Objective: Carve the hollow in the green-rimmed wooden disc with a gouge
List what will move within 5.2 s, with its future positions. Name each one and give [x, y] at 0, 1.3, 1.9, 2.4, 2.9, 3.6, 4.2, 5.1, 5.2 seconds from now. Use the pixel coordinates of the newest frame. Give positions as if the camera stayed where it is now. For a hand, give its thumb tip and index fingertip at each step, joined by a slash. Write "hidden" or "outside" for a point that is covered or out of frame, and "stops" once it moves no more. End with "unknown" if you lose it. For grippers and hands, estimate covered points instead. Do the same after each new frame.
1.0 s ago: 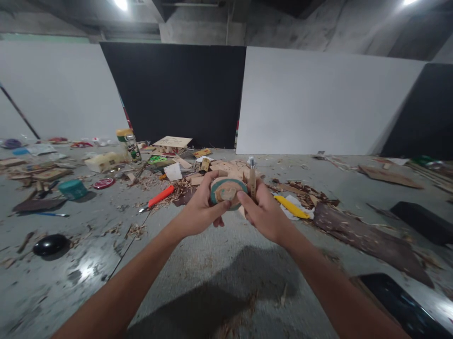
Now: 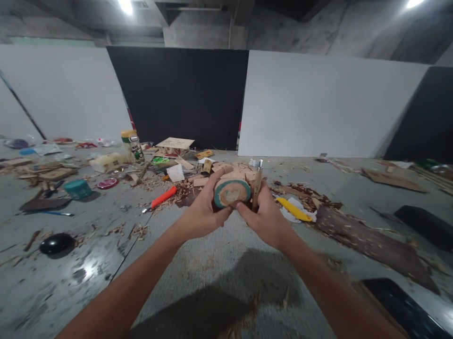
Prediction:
green-rimmed wooden disc: [232, 193] [230, 195] [232, 195] [232, 194] [233, 194] [232, 198] [215, 193] [213, 197] [214, 199]
wooden-handled carving gouge: [257, 186] [254, 187] [256, 186] [256, 185] [256, 185] [254, 185] [240, 195] [242, 202] [242, 203]
left hand: [237, 208]/[231, 169] [236, 205]/[232, 172] [238, 206]/[233, 173] [234, 203]/[231, 173] [226, 203]/[230, 172] [226, 182]/[238, 180] [209, 177]/[222, 173] [219, 178]/[231, 185] [219, 180]/[232, 188]
right hand: [233, 200]/[243, 180] [234, 200]/[239, 182] [239, 199]/[239, 187] [236, 201]/[241, 181] [239, 196]/[242, 183] [243, 187]/[243, 190] [241, 197]/[256, 218] [237, 201]/[227, 196] [238, 202]/[229, 197]

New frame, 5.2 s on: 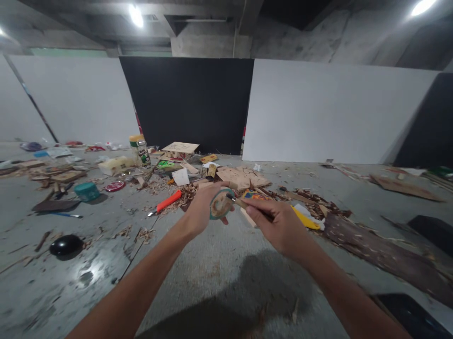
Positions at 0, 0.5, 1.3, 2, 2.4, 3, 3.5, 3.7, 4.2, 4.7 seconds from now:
green-rimmed wooden disc: [222, 203] [217, 198] [218, 196] [217, 195] [216, 196] [215, 193] [219, 197] [220, 198] [220, 200] [217, 195]
wooden-handled carving gouge: [249, 208] [253, 209] [247, 215] [253, 211] [252, 211] [251, 209] [253, 214] [255, 218] [247, 214] [242, 209]
left hand: [227, 185]/[240, 193] [218, 178]/[235, 184] [217, 177]/[234, 177] stops
right hand: [246, 207]/[236, 202] [252, 216]/[238, 200] [248, 219]/[230, 200] [254, 218]/[235, 202] [253, 219]/[234, 202] [252, 215]/[234, 199] [250, 218]/[234, 202] [252, 221]/[235, 207] [244, 217]/[230, 200] [242, 214]/[228, 197]

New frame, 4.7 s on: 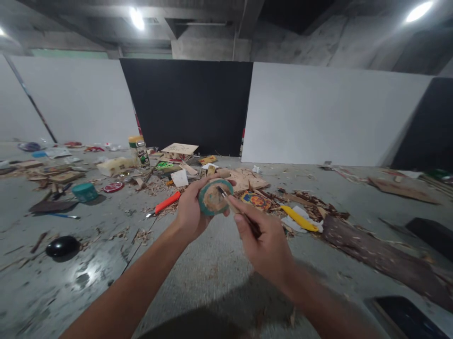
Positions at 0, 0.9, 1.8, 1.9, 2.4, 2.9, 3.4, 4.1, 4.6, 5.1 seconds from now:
green-rimmed wooden disc: [215, 197] [211, 193] [207, 190] [207, 189] [209, 191] [210, 192] [212, 195] [204, 190] [189, 188] [186, 192]
wooden-handled carving gouge: [240, 211] [246, 210] [241, 210] [241, 214] [233, 222] [232, 223] [230, 226] [230, 231] [233, 234] [226, 243]
left hand: [210, 179]/[228, 175] [209, 174]/[224, 173] [199, 171]/[216, 167] [198, 170]/[214, 166] [200, 174]/[220, 166] [202, 176]/[221, 166] [202, 178]/[224, 168] [187, 178]/[212, 159] [159, 168]/[196, 160] [158, 177]/[201, 163]
right hand: [240, 216]/[227, 199] [245, 214]/[232, 199] [241, 216]/[227, 200] [238, 219]/[225, 203] [236, 229]/[215, 209] [233, 229]/[214, 211] [229, 229]/[213, 212] [228, 228]/[216, 215] [234, 242]/[215, 223] [230, 255]/[210, 224]

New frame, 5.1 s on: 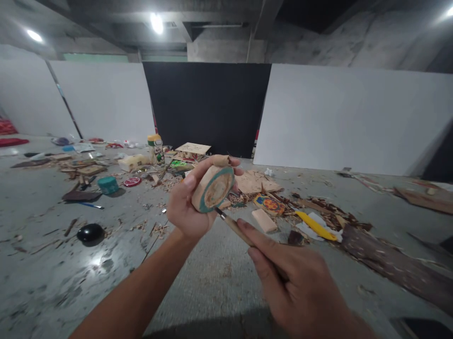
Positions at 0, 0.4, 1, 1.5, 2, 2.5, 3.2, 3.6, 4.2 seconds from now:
green-rimmed wooden disc: [214, 188] [218, 190] [218, 188] [223, 192] [219, 189] [218, 188] [222, 193] stops
wooden-handled carving gouge: [248, 241] [251, 237] [248, 240] [251, 238] [252, 242] [252, 232] [256, 246] [259, 235] [261, 235]
left hand: [189, 173]/[229, 162] [201, 181]/[225, 165] [203, 175]/[230, 159] [214, 173]/[238, 169] [207, 177]/[229, 166] [205, 173]/[230, 162] [209, 179]/[234, 171] [214, 180]/[237, 172] [206, 171]/[234, 167]
right hand: [252, 253]/[231, 222] [254, 246]/[230, 224] [249, 248]/[229, 222] [256, 248]/[232, 223] [248, 246]/[227, 224] [253, 236]/[232, 216] [256, 255]/[232, 225] [257, 234]/[235, 222] [266, 242]/[240, 222]

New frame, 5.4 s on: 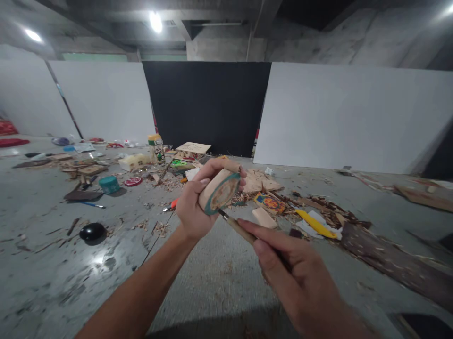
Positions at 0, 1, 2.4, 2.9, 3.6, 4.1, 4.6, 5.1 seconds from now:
green-rimmed wooden disc: [220, 191] [219, 187] [223, 190] [227, 193] [239, 207] [240, 207] [244, 213] [247, 220]
wooden-handled carving gouge: [251, 239] [253, 229] [254, 234] [271, 217] [295, 223] [306, 244] [307, 252] [313, 263]
left hand: [208, 178]/[230, 170] [203, 175]/[224, 162] [212, 177]/[235, 172] [219, 173]/[236, 166] [236, 186]/[264, 187] [237, 183]/[269, 184] [242, 187]/[278, 197] [243, 184]/[279, 201]
right hand: [251, 240]/[230, 224] [253, 222]/[237, 218] [251, 229]/[238, 226] [275, 231]/[258, 215] [283, 221]/[270, 216] [280, 236]/[274, 230] [285, 238]/[281, 240] [292, 249]/[289, 254]

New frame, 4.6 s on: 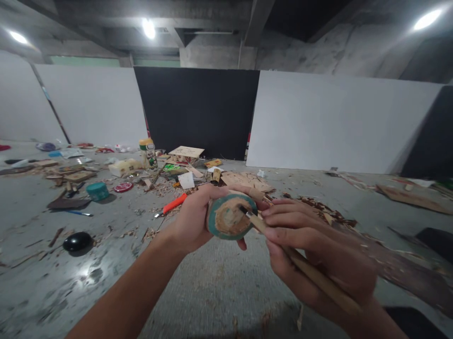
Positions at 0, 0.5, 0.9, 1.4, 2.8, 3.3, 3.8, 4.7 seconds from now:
green-rimmed wooden disc: [231, 217] [233, 223] [235, 221] [238, 214] [239, 215] [234, 204] [231, 205] [226, 215]
wooden-handled carving gouge: [289, 252] [294, 263] [294, 265] [273, 259] [277, 258] [285, 241] [300, 239] [292, 228]
left hand: [229, 191]/[264, 200] [230, 188]/[264, 204] [237, 189]/[261, 202] [230, 193]/[247, 191] [224, 190]/[249, 193] [219, 182]/[246, 181] [219, 177]/[260, 179] [222, 181]/[255, 194]
right hand: [271, 240]/[265, 242] [277, 250]/[271, 256] [272, 249]/[269, 255] [259, 247]/[255, 249] [263, 244]/[257, 247] [270, 231]/[267, 225] [281, 233]/[276, 218] [274, 229]/[272, 217]

